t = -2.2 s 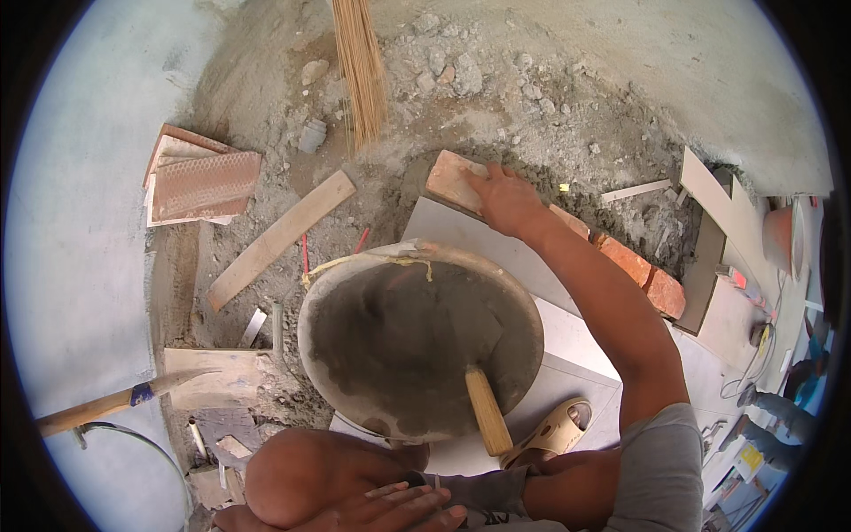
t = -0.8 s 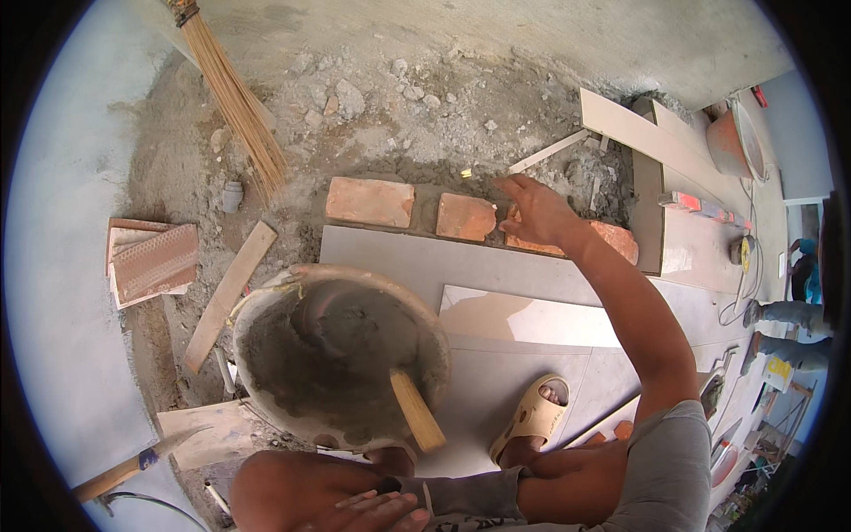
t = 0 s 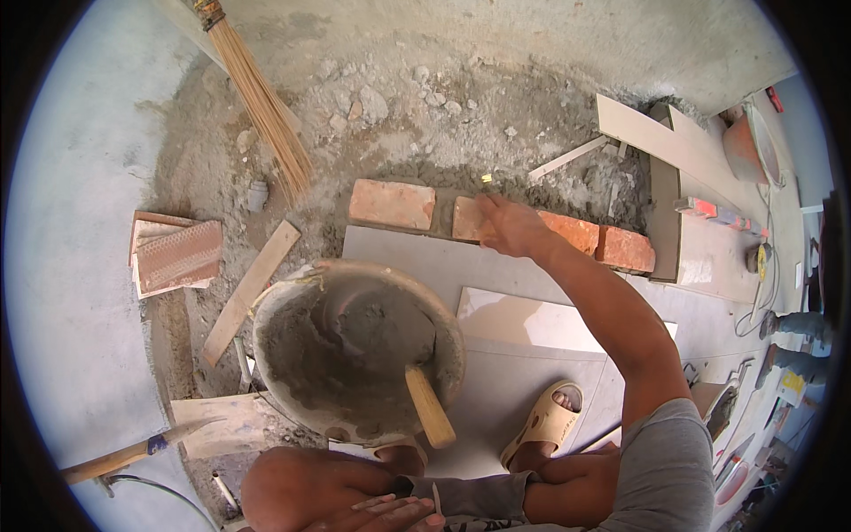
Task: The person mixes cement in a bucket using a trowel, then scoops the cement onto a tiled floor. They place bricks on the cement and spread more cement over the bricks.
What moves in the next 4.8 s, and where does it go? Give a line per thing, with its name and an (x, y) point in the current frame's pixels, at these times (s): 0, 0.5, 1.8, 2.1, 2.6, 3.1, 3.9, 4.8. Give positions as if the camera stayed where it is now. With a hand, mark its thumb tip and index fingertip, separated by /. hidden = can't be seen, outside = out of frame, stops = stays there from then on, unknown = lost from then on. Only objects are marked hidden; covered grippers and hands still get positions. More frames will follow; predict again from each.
left hand: outside/(437, 511) outside/(453, 515) outside/(471, 512) outside/(461, 503) outside/(475, 488) (447, 530)/(474, 475) (443, 498)/(426, 438) (222, 254)/(208, 247)
right hand: (486, 243)/(484, 199) (488, 239)/(483, 196) (545, 250)/(541, 208) (568, 242)/(562, 202) (608, 262)/(607, 224) (624, 232)/(633, 204) (608, 217)/(615, 203) (583, 315)/(586, 304)

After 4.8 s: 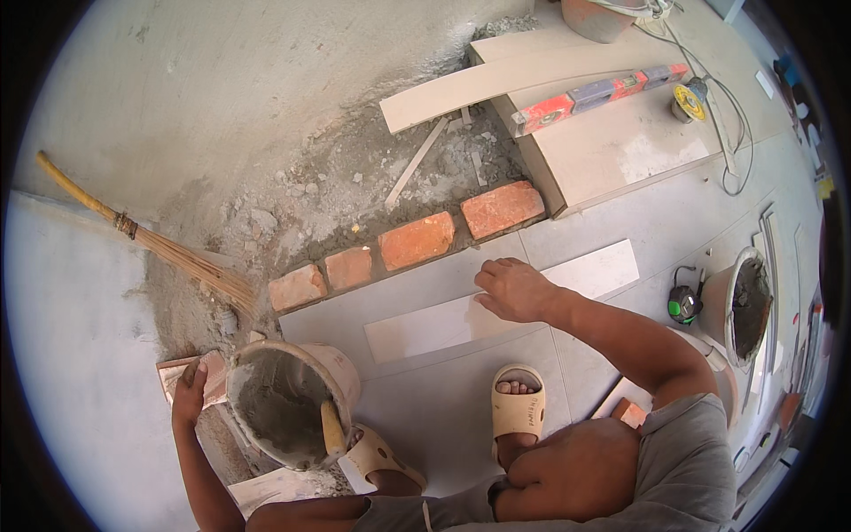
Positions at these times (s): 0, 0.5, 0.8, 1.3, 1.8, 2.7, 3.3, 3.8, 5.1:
cement bucket: (291, 403) (294, 400) (296, 408) (307, 407) (303, 408) (329, 402) (328, 403) (341, 399) (295, 400)
wooden-handled trowel: (328, 410) (330, 407) (339, 407) (379, 354) (389, 372) (387, 358) (391, 357) (407, 360) (422, 227)
left hand: (201, 366)/(200, 366) (230, 373)/(239, 384) (242, 367)/(253, 373) (255, 373)/(274, 377) (257, 371)/(273, 380) (285, 362)/(298, 385) (286, 367)/(299, 390) (304, 359)/(313, 383) (235, 385)/(253, 378)
right hand: (484, 299)/(489, 285) (511, 322)/(516, 310) (405, 400)/(412, 385) (402, 384)/(393, 366) (403, 394)/(386, 378) (405, 390)/(400, 372) (414, 398)/(402, 383) (419, 380)/(425, 374) (439, 240)/(445, 240)

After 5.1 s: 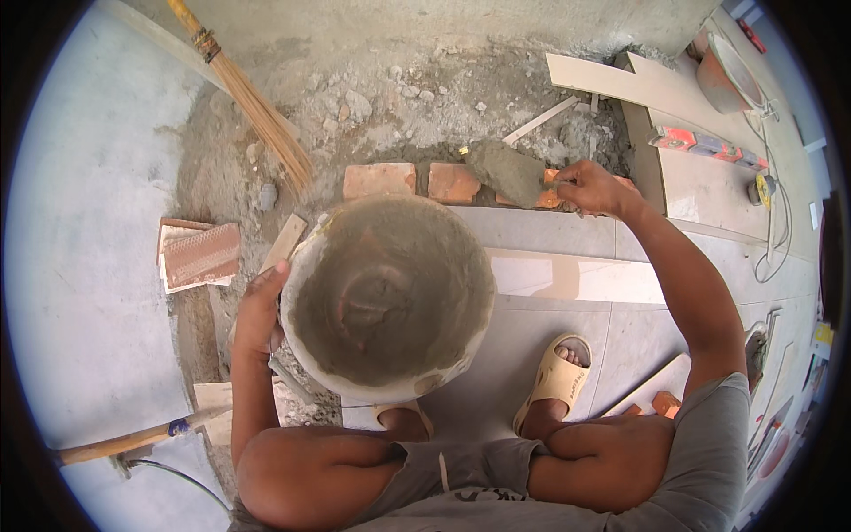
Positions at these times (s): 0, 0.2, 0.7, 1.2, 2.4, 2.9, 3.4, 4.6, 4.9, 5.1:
cement bucket: (387, 297) (388, 303) (384, 312) (379, 302) (360, 311) (361, 311) (372, 306) (386, 308) stops
wooden-handled trowel: (525, 178) (513, 167) (512, 157) (544, 211) (504, 183) (439, 170) (444, 185) (416, 316) (418, 300) (404, 300)
left hand: (281, 262)/(302, 261) (280, 275)/(300, 272) (291, 277)/(311, 285) (286, 263)/(308, 268) (258, 286)/(278, 286) (262, 285)/(282, 285) (276, 271)/(296, 275) (316, 253)/(332, 279) (329, 257)/(339, 282) (332, 259)/(342, 284)
right hand: (562, 192)/(561, 196) (552, 189)/(550, 178) (552, 200)/(553, 189) (552, 231)/(554, 234) (513, 206)/(525, 204) (475, 196)/(472, 182) (469, 198)/(480, 196) (464, 338)/(441, 316) (465, 322)/(446, 300) (456, 320)/(436, 296)

